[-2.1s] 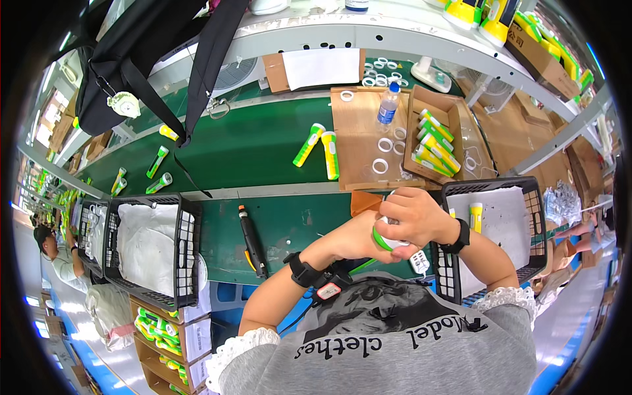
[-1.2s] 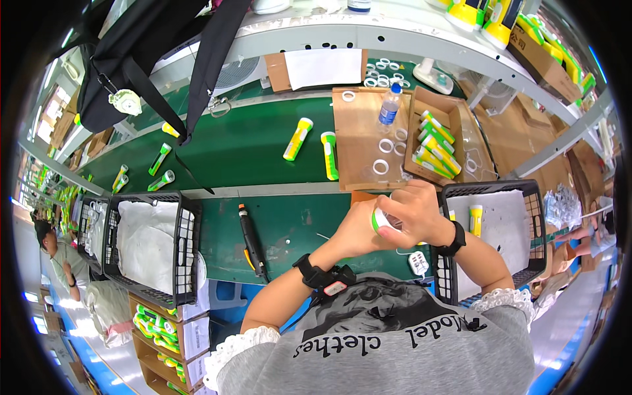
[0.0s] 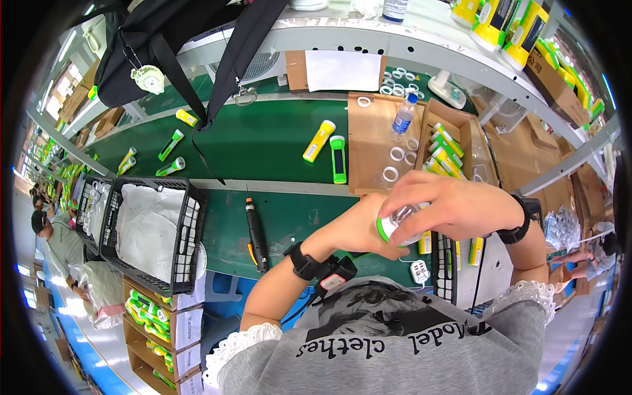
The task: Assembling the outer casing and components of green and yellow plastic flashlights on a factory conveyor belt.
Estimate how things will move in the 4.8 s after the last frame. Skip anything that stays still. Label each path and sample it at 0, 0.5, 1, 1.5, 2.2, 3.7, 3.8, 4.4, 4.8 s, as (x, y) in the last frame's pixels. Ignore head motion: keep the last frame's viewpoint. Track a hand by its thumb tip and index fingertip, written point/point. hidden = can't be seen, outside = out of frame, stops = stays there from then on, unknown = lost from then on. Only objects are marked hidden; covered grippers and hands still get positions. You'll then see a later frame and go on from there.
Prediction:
green and yellow flashlight: (397, 228) (401, 219) (401, 219) (399, 219) (399, 216) (402, 215) (402, 215) (389, 218) (387, 226)
left hand: (405, 251)/(414, 218) (412, 248)/(417, 214) (410, 248)/(418, 213) (412, 246)/(418, 209) (415, 247)/(418, 201) (418, 235)/(415, 198) (418, 234)/(414, 198) (413, 231)/(406, 198) (408, 239)/(410, 210)
right hand: (424, 232)/(400, 236) (414, 236)/(400, 200) (425, 228)/(400, 222) (418, 239)/(393, 205) (414, 235)/(396, 198) (414, 235)/(404, 196) (413, 235)/(404, 196) (394, 233)/(383, 192) (395, 230)/(390, 199)

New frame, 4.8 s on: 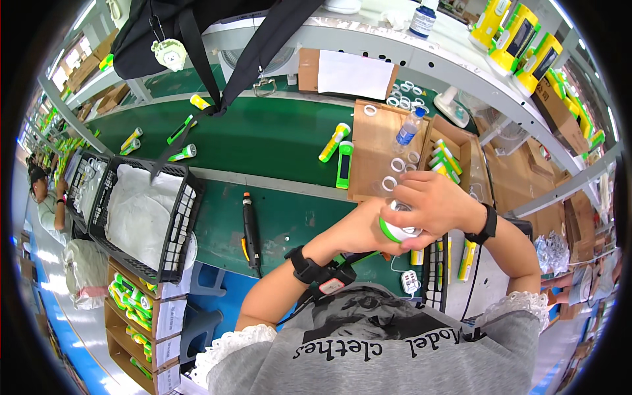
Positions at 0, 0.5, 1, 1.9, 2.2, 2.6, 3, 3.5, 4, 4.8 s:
green and yellow flashlight: (393, 230) (389, 212) (381, 217) (453, 167) (450, 155) (444, 161) (455, 146) stops
green and yellow flashlight: (344, 165) (344, 165) (344, 165) (344, 165) (344, 165) (344, 165) (344, 165) (344, 165) (344, 165) (355, 193)
clear plastic bottle with blue cap: (410, 128) (410, 128) (410, 128) (410, 128) (410, 128) (410, 128) (410, 128) (380, 134) (398, 136) (398, 136)
left hand: (409, 246)/(412, 219) (403, 227)/(396, 208) (387, 200)/(368, 184) (314, 252)/(312, 248) (290, 288)/(285, 284) (274, 341)/(276, 341) (282, 323)/(284, 329) (288, 311)/(288, 311) (342, 193)/(333, 182) (352, 197)/(361, 199)
right hand: (397, 236)/(394, 205) (387, 209)/(389, 198) (386, 213)/(367, 203) (447, 180)/(456, 180) (448, 174)/(456, 165) (437, 157)/(435, 149) (342, 165)/(342, 159) (368, 151)/(381, 144) (387, 169)/(401, 161) (353, 235)/(365, 206)

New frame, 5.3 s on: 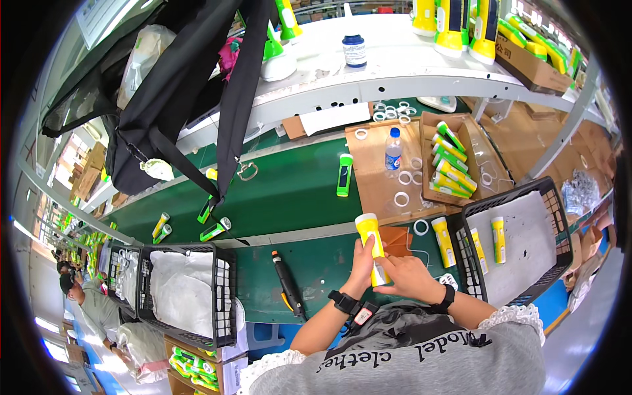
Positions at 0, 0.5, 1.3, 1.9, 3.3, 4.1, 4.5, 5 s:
green and yellow flashlight: (373, 250) (371, 252) (352, 274) (355, 271) (383, 265) (356, 256) (369, 250) (443, 279)
white charging cable: (423, 253) (423, 253) (423, 253) (412, 250) (404, 258) (411, 255) (409, 250) (409, 250)
left hand: (371, 236)/(375, 238) (365, 232)/(375, 238) (346, 261)/(355, 263) (350, 268)/(358, 264) (393, 271)/(375, 248) (342, 247)/(365, 248) (355, 242)/(372, 236) (407, 273)/(403, 245)
right hand: (378, 290)/(381, 262) (390, 304)/(388, 301) (378, 268)/(384, 265) (414, 239)/(413, 232) (399, 256)/(399, 252) (412, 245)/(407, 236) (390, 278)/(391, 270) (428, 266)/(430, 250)

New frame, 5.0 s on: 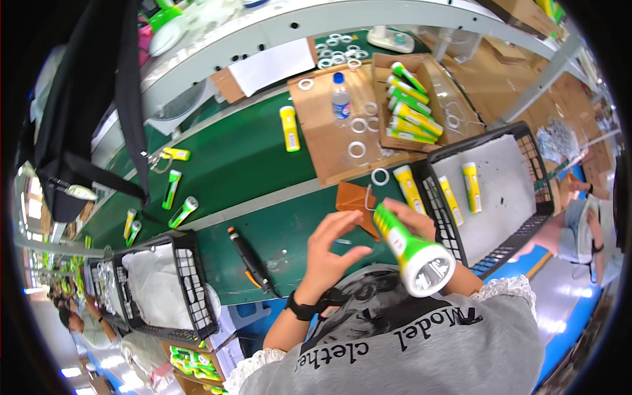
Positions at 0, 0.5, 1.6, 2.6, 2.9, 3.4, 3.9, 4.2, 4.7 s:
green and yellow flashlight: (408, 248) (320, 232) (295, 237) hidden hidden hidden hidden hidden (461, 186)
green and yellow flashlight: (289, 128) (289, 128) (289, 128) (289, 128) (289, 128) (289, 128) (289, 128) (289, 128) (290, 226)
left hand: (365, 243)/(355, 212) (348, 250)/(323, 208) (285, 251)/(286, 208) (312, 254)/(301, 241) (316, 252)/(308, 239) (314, 254)/(306, 241) (314, 255)/(306, 242) (313, 253)/(305, 241) (296, 212)/(307, 207)
right hand: (390, 231)/(390, 211) (351, 253)/(352, 217) (332, 274)/(333, 237) (343, 138)/(343, 139) (289, 94)/(289, 93) (297, 92)/(294, 89) (300, 95)/(300, 93) (291, 114)/(292, 99) (296, 227)/(287, 193)

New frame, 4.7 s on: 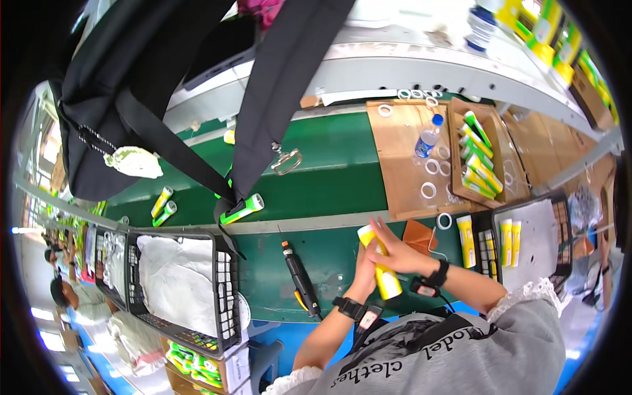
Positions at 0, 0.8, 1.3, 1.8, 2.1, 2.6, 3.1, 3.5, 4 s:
green and yellow flashlight: (379, 262) (410, 269) (422, 267) (426, 269) (420, 273) (431, 269) (437, 271) (396, 270) (412, 265)
white charging cable: (434, 251) (434, 251) (434, 251) (436, 255) (436, 256) (435, 257) (434, 263) (452, 271) (444, 260)
left hand: (368, 243)/(377, 240) (397, 244)/(402, 247) (403, 236)/(407, 240) (417, 249)/(419, 250) (409, 253)/(411, 253) (430, 275)/(415, 242) (428, 284)/(419, 246) (383, 259)/(379, 246) (386, 255)/(392, 239)
right hand: (373, 261)/(371, 225) (406, 307)/(411, 278) (433, 313)/(425, 311) (428, 242)/(430, 231) (429, 234)/(431, 229) (439, 261)/(439, 255) (442, 266)/(442, 262) (446, 253)/(446, 246) (415, 301)/(426, 271)

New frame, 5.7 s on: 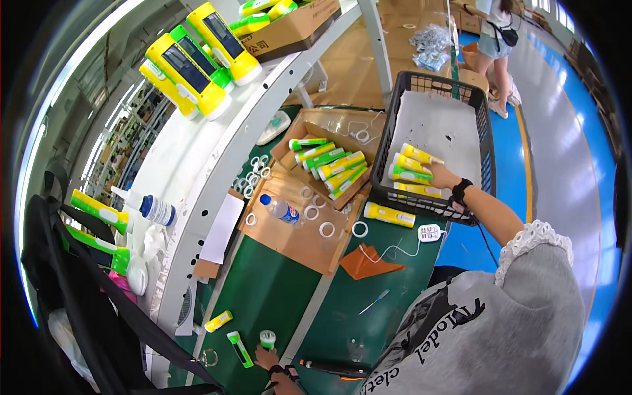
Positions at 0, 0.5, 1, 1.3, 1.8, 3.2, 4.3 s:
green and yellow flashlight: (267, 345) (331, 286) (346, 302) (352, 300) (363, 301) (360, 303) (368, 296)
white charging cable: (392, 248) (392, 248) (392, 248) (392, 248) (392, 248) (368, 259) (372, 274)
left hand: (275, 353)/(261, 349) (331, 287)/(331, 279) (337, 298)/(339, 282) (344, 285)/(346, 279) (346, 285)/(354, 278) (372, 294)/(352, 288) (384, 288)/(346, 289)
right hand: (426, 183)/(421, 167) (359, 306)/(343, 281) (365, 285)/(378, 299) (386, 298)/(362, 288) (394, 306)/(377, 294) (357, 261)/(351, 257) (370, 277)/(366, 273)

